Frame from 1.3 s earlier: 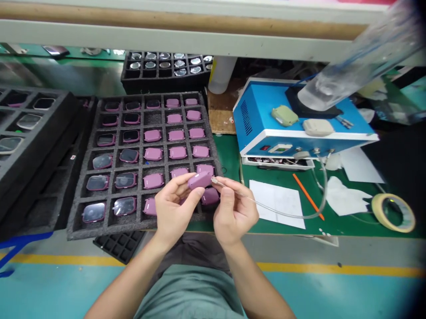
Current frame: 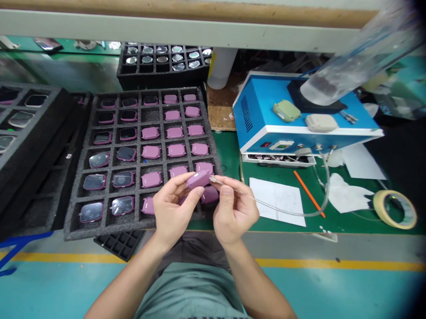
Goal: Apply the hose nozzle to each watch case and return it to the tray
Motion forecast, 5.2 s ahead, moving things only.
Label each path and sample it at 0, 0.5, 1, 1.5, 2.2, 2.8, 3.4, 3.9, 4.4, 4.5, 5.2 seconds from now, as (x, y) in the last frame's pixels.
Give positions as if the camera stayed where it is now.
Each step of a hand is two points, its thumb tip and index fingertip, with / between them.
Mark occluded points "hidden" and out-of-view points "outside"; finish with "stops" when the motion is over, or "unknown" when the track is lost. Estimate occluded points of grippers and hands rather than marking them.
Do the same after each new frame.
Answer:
purple watch case: (198, 179) (198, 179) (198, 180) (198, 180) (195, 178) (195, 177) (194, 176) (194, 177) (196, 180) (194, 179) (159, 119)
left hand: (206, 187)/(195, 175) (204, 187)/(196, 175) (204, 188)/(196, 176) (204, 187)/(195, 175) (203, 185)/(193, 173) (202, 185)/(191, 171) (201, 185)/(190, 171) (201, 185)/(190, 172) (202, 187)/(193, 175) (202, 187)/(192, 175) (159, 130)/(160, 120)

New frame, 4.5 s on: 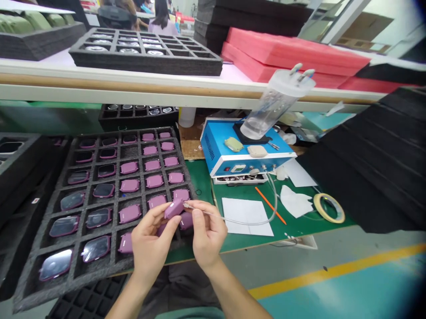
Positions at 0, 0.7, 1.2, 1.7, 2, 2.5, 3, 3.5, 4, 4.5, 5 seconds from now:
metal nozzle on clear hose: (187, 205) (187, 211) (185, 214) (187, 210) stops
purple watch case: (174, 209) (142, 158) (132, 153) stops
purple watch case: (129, 140) (129, 140) (137, 158) (148, 185) (167, 206) (173, 207) stops
left hand: (181, 216)/(172, 205) (141, 168)/(142, 159) (128, 145)/(131, 141) (153, 185)/(153, 176) (172, 210)/(164, 203) (178, 213)/(169, 205) stops
right hand: (197, 210)/(191, 207) (196, 217)/(192, 213) (193, 218)/(190, 214) (196, 217)/(194, 213) stops

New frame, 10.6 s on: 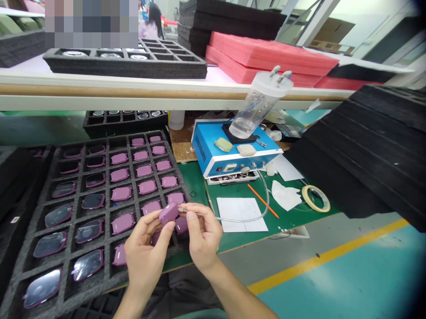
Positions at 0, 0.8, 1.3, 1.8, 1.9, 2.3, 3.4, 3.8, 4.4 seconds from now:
metal nozzle on clear hose: (181, 209) (180, 217) (179, 226) (184, 225) (184, 224) (186, 219) (180, 218) stops
purple watch case: (168, 214) (123, 162) (121, 151) stops
purple watch case: (87, 265) (87, 265) (87, 265) (87, 265) (88, 264) (97, 250) (174, 216) stops
left hand: (173, 221)/(164, 213) (122, 161)/(121, 164) unknown
right hand: (191, 213)/(185, 210) (190, 219)/(186, 216) (189, 222)/(186, 218) (193, 223)/(191, 221) (192, 224)/(191, 221) (196, 218)/(197, 212) (190, 221)/(188, 218) stops

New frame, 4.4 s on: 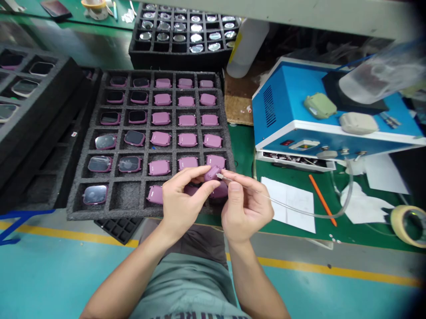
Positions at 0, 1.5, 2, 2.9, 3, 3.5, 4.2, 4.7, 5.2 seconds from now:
left hand: (217, 180)/(212, 167) (214, 177)/(210, 165) (214, 176)/(209, 165) (215, 178)/(212, 167) (215, 178)/(212, 167) (214, 177)/(211, 165) (215, 178)/(212, 166) (215, 178)/(212, 166) (197, 175)/(195, 164)

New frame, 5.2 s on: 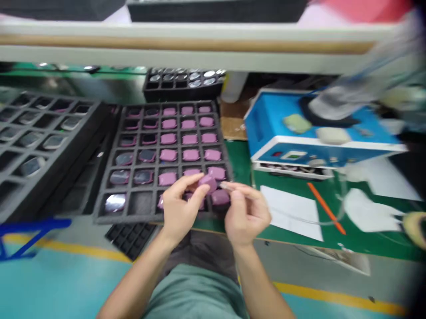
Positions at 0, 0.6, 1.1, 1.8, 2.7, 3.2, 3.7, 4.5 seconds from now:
purple watch case: (208, 183) (140, 201) stops
purple watch case: (143, 177) (143, 177) (148, 174) (218, 181) (218, 181) (218, 181) (218, 181) (216, 179)
left hand: (199, 183)/(198, 174) (134, 187)/(136, 178) (150, 170)/(156, 162) (217, 187)/(218, 173) (218, 188)/(219, 174) (217, 188)/(218, 174) (217, 188)/(218, 174) (216, 186)/(214, 172)
right hand: (234, 191)/(233, 191) (233, 192)/(235, 190) (236, 191)/(239, 186) (236, 189)/(234, 183) (235, 189)/(234, 183) (235, 189)/(234, 184) (235, 188)/(234, 184) (233, 186)/(229, 183)

